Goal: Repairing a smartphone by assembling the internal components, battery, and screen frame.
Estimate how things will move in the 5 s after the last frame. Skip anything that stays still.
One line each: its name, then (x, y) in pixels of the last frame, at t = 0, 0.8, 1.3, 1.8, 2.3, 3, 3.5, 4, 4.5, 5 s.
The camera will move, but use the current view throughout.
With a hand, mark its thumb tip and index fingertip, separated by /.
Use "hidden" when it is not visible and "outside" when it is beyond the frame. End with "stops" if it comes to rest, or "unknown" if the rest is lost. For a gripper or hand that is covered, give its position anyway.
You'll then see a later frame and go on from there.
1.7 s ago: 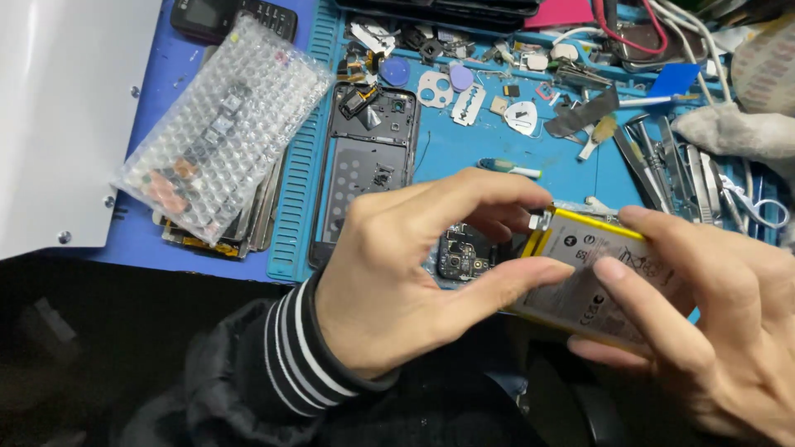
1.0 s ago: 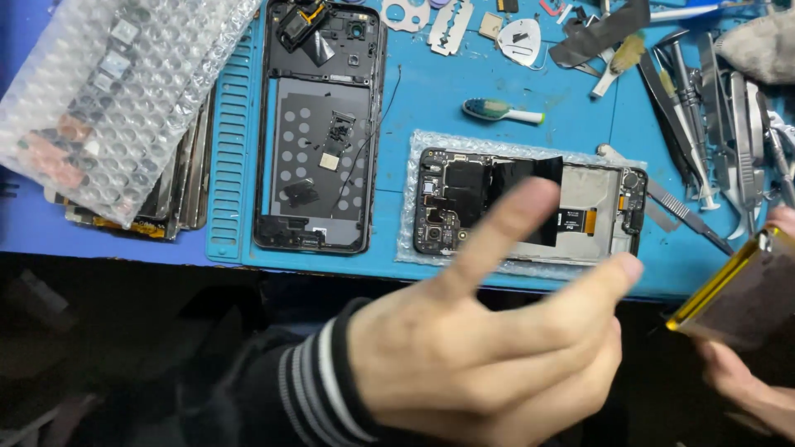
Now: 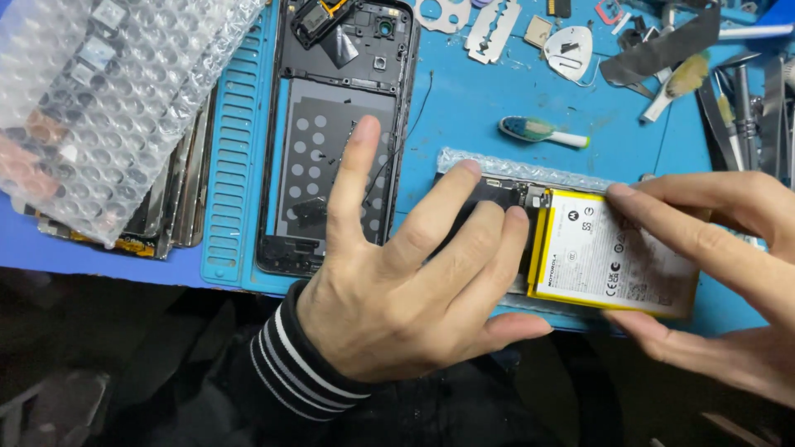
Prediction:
yellow-edged phone battery: (612, 252) (606, 256) (607, 257) (606, 255) (606, 256) (595, 251) (599, 247) (605, 244) (602, 238) (614, 249)
left hand: (560, 314)/(520, 212) (551, 290)/(532, 196) (550, 295)/(526, 198) (548, 288)/(521, 199) (548, 293)/(519, 194) (539, 256)/(523, 191) (539, 288)/(525, 202) (541, 293)/(558, 197) (524, 265)/(522, 204) outside
right hand: (626, 331)/(618, 196) (621, 334)/(602, 198) (623, 335)/(608, 196) (622, 335)/(607, 198) (622, 337)/(605, 200) (610, 327)/(602, 208) (611, 331)/(612, 223) (600, 325)/(624, 220) (608, 296)/(598, 255) (643, 302)/(657, 253)

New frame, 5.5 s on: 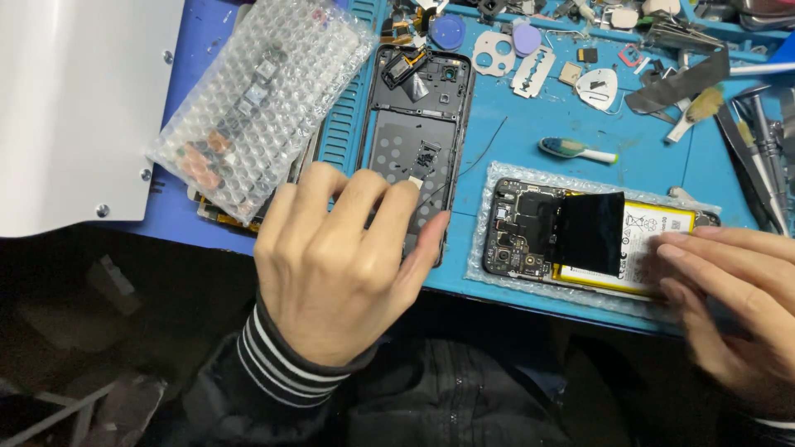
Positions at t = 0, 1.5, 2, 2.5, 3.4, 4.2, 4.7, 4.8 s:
small black speaker module with tape tab: (405, 67) (405, 67) (425, 51) (458, 67) (637, 350) (773, 326) (699, 288) (691, 285)
left hand: (430, 207)/(408, 187) (387, 102)/(384, 100) (404, 49)/(393, 31) (446, 107)/(456, 105) (631, 328)/(640, 372) (707, 358)/(739, 354) (633, 303)/(715, 193) (635, 297)/(712, 192)
right hand: (668, 293)/(669, 252) (672, 288)/(681, 256) (748, 271)/(765, 255) outside (645, 352)/(649, 300) (794, 331)/outside (724, 288)/(735, 261) (720, 290)/(726, 263)

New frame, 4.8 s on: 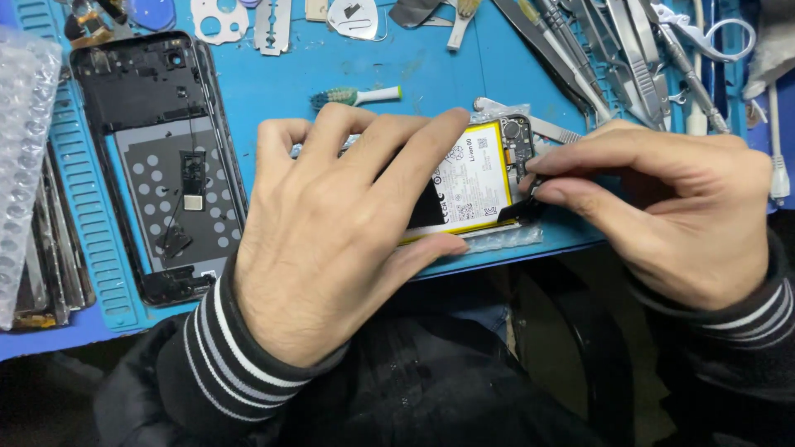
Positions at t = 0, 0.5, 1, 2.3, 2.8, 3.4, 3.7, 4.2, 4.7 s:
opened smartphone with screen and mainboard: (441, 186) (448, 183) (449, 175) (405, 186) (409, 180) (414, 184) (439, 196) stops
small black speaker module with tape tab: (528, 196) (523, 198) (516, 191) hidden hidden hidden hidden (533, 222) (533, 222)
left hand: (456, 243)/(463, 108) (456, 234)/(455, 118) (448, 228)/(446, 105) (477, 174)/(479, 136) (479, 188)/(496, 126) (478, 200)/(481, 145) (454, 250)/(509, 176) outside (375, 400)/(379, 390)
right hand: (550, 193)/(545, 163) (535, 194)/(528, 154) (526, 189)/(524, 168) (521, 219)/(527, 195) (511, 251)/(535, 188) (532, 238)/(526, 196) (540, 240)/(539, 198) (534, 235)/(549, 161) (543, 246)/(555, 159)

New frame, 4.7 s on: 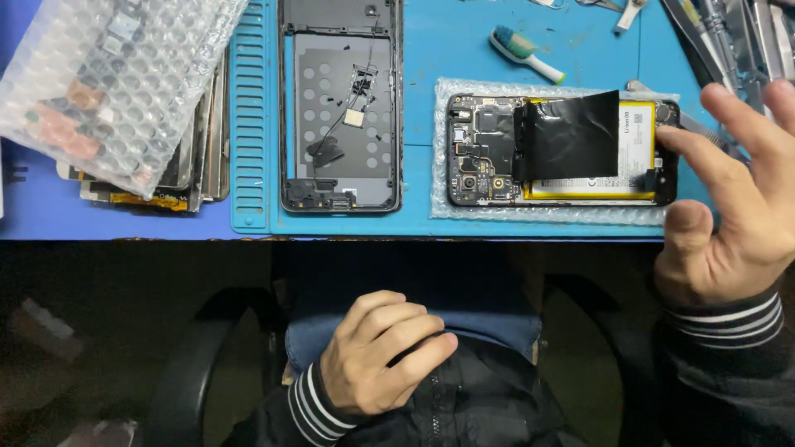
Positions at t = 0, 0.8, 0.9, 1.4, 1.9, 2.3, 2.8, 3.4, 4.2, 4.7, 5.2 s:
yellow-edged phone battery: (615, 151) (615, 151) (608, 134) (603, 140) (564, 130) (558, 136) (570, 134) (569, 144) (641, 101) (642, 172) (626, 158)
opened smartphone with screen and mainboard: (562, 150) (562, 150) (554, 136) (555, 142) (528, 130) (523, 135) (534, 130) (524, 147) (629, 57) (587, 141) (546, 79)
small black speaker module with tape tab: (661, 184) (661, 184) (660, 167) (654, 165) (615, 156) (608, 166) (619, 166) hidden hidden hidden hidden
left hand: (440, 348)/(450, 336) (499, 192)/(520, 38) (499, 197)/(526, 46) (491, 197)/(523, 38) (464, 186)/(482, 56) (460, 203)/(465, 55) (456, 197)/(476, 58) (458, 198)/(480, 73) (516, 213)/outside (567, 233)/outside (562, 45)/outside
right hand: (669, 200)/(669, 134) (592, 205)/(624, 89) (587, 205)/(612, 90) (581, 199)/(605, 90) (556, 190)/(597, 77) (548, 200)/(591, 88) (552, 191)/(595, 81) (567, 186)/(546, 44) (599, 159)/outside (729, 303)/(565, 73) (712, 110)/(521, 64)

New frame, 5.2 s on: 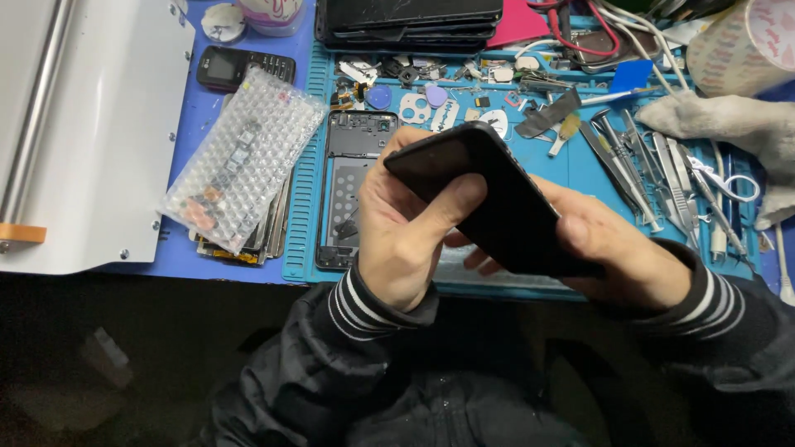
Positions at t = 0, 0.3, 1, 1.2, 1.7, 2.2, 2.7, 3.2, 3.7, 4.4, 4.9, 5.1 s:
yellow-edged phone battery: (549, 257) (541, 250) (524, 235) (520, 231) (522, 237) (526, 243) (530, 251) (531, 233) (537, 235) (534, 240) stops
opened smartphone with screen and mainboard: (491, 205) (483, 192) (487, 230) (481, 224) (468, 202) (482, 194) (484, 252) (492, 257) (492, 263) (489, 250) (490, 248) (494, 275)
left hand: (475, 192)/(454, 162) (466, 176)/(456, 149) (483, 250)/(423, 133) (487, 246)/(423, 129) (499, 200)/(424, 117) (520, 182)/(442, 106) (550, 302)/(455, 172) (553, 320)/(456, 228) (560, 319)/(468, 202) (550, 280)/(474, 143) (550, 277)/(470, 164) (551, 316)/(468, 224)
right hand: (565, 228)/(478, 194) (571, 233)/(520, 199) (560, 255)/(518, 206) (554, 253)/(512, 207) (553, 241)/(504, 205) (562, 235)/(514, 197) (518, 312)/(537, 280) (557, 368)/(540, 326) (538, 330)/(530, 312) (531, 302)/(544, 270) (534, 299)/(542, 266) (590, 310)/(579, 261)

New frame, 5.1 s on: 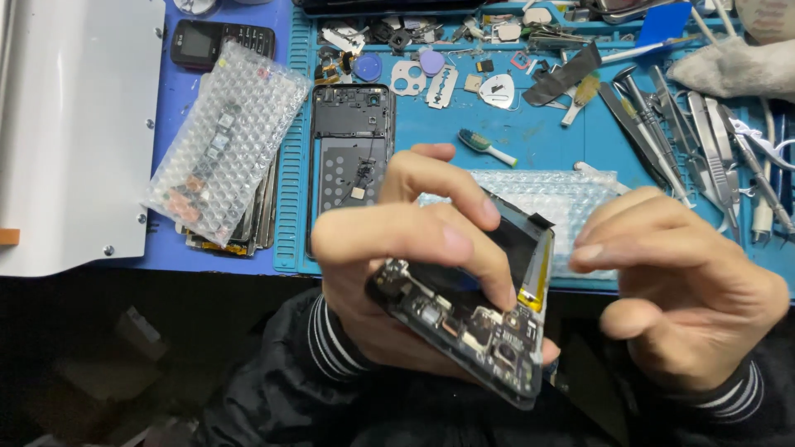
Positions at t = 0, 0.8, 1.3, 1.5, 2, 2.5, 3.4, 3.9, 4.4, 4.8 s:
yellow-edged phone battery: (528, 263) (517, 241) (510, 245) (507, 245) (506, 236) (529, 228) hidden hidden hidden hidden
opened smartphone with screen and mainboard: (478, 298) (521, 270) (509, 259) (506, 258) (505, 248) (482, 246) (460, 195) (464, 196) (471, 193) (496, 177)
small black speaker module with tape tab: (538, 221) (527, 177) (521, 168) (518, 162) (513, 161) hidden hidden hidden hidden hidden
left hand: (552, 341)/(440, 244) (560, 351)/(560, 388) (539, 316)/(536, 347) (534, 313)/(531, 345) (537, 313)/(537, 353) (545, 298)/(435, 172) (483, 198)/(395, 72) (495, 205)/(413, 65) (508, 198)/(419, 96) (536, 176)/(450, 75)
right hand: (607, 316)/(598, 254) (563, 283)/(546, 242) (577, 345)/(592, 302) (613, 382)/(611, 366) (617, 364)/(607, 339) (618, 217)/(615, 207) (551, 243)/(542, 220) (545, 252)/(540, 229) (552, 250)/(552, 222) (574, 207)/(570, 190)

